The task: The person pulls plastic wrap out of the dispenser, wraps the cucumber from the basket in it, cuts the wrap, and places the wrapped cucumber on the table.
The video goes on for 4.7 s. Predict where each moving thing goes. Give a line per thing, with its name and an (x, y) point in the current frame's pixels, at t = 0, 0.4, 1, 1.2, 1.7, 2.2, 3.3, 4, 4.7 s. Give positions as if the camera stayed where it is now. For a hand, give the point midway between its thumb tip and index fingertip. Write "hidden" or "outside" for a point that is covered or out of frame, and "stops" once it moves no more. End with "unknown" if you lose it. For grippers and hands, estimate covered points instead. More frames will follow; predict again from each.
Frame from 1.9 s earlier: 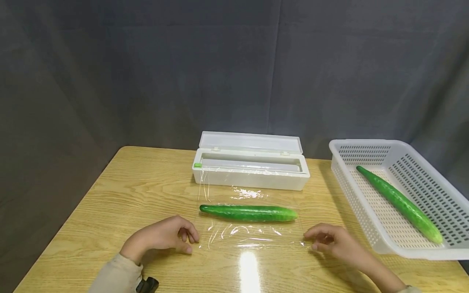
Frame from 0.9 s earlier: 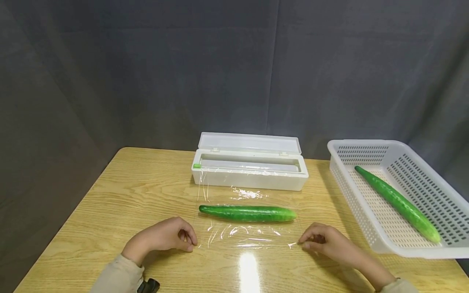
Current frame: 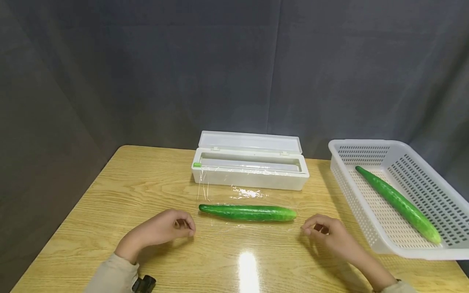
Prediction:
clear plastic wrap sheet: (248, 212) (248, 206) (249, 204) stops
left hand: (198, 228) (202, 216) (204, 201) (204, 198) (202, 194) (202, 198) (200, 189) (210, 204) (209, 204)
right hand: (301, 225) (300, 214) (298, 201) (297, 199) (297, 196) (296, 198) (298, 194) (290, 205) (289, 209)

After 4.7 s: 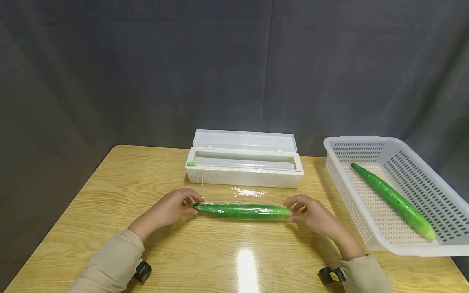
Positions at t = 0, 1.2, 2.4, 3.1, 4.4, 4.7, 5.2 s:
green cucumber: (243, 212) (243, 208) (241, 204) (242, 203) (241, 197) stops
clear plastic wrap sheet: (244, 202) (244, 198) (242, 196) stops
left hand: (203, 204) (203, 199) (206, 199) (209, 198) (209, 191) (208, 188) (206, 185)
right hand: (284, 208) (282, 202) (281, 199) (277, 199) (276, 192) (278, 191) (280, 188)

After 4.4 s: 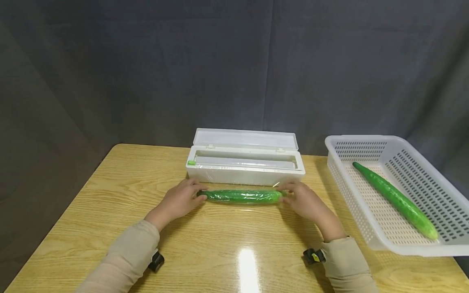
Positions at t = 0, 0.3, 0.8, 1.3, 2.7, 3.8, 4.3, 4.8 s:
left hand: (210, 190) (209, 188) (207, 184) (204, 173) (198, 159) stops
right hand: (277, 192) (279, 190) (281, 187) (280, 186) (280, 186) (244, 170) (225, 165) (207, 160)

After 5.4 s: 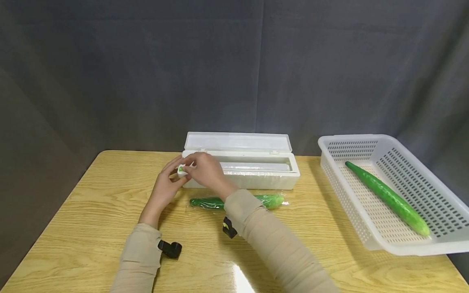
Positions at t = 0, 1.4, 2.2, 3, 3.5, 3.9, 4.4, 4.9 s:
small green slide cutter: (182, 168) (184, 169) (185, 170) (187, 169) (189, 170) (193, 169) (198, 170) (201, 170)
right hand: (187, 165) (189, 168) (190, 168) (192, 167) (193, 168) (196, 167) (201, 168) (203, 168)

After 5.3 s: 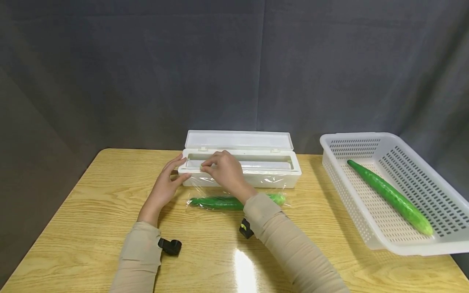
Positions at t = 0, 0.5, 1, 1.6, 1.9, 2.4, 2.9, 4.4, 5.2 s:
small green slide cutter: (202, 168) (210, 168) (211, 168) (212, 168) (212, 168) (215, 169) (219, 169) (235, 168) (238, 169)
right hand: (205, 167) (212, 167) (211, 168) (214, 168) (214, 169) (216, 168) (221, 169) (236, 169) (238, 169)

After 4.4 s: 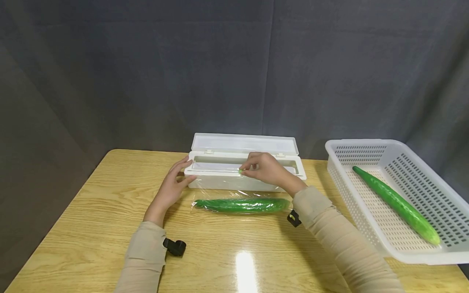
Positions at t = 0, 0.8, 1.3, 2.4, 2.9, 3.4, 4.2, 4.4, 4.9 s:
small green slide cutter: (240, 171) (244, 172) (244, 172) (247, 172) (247, 171) (248, 172) (268, 172) (269, 173) (277, 174)
right hand: (242, 171) (244, 172) (245, 172) (248, 171) (247, 172) (249, 172) (266, 172) (268, 173) (275, 172)

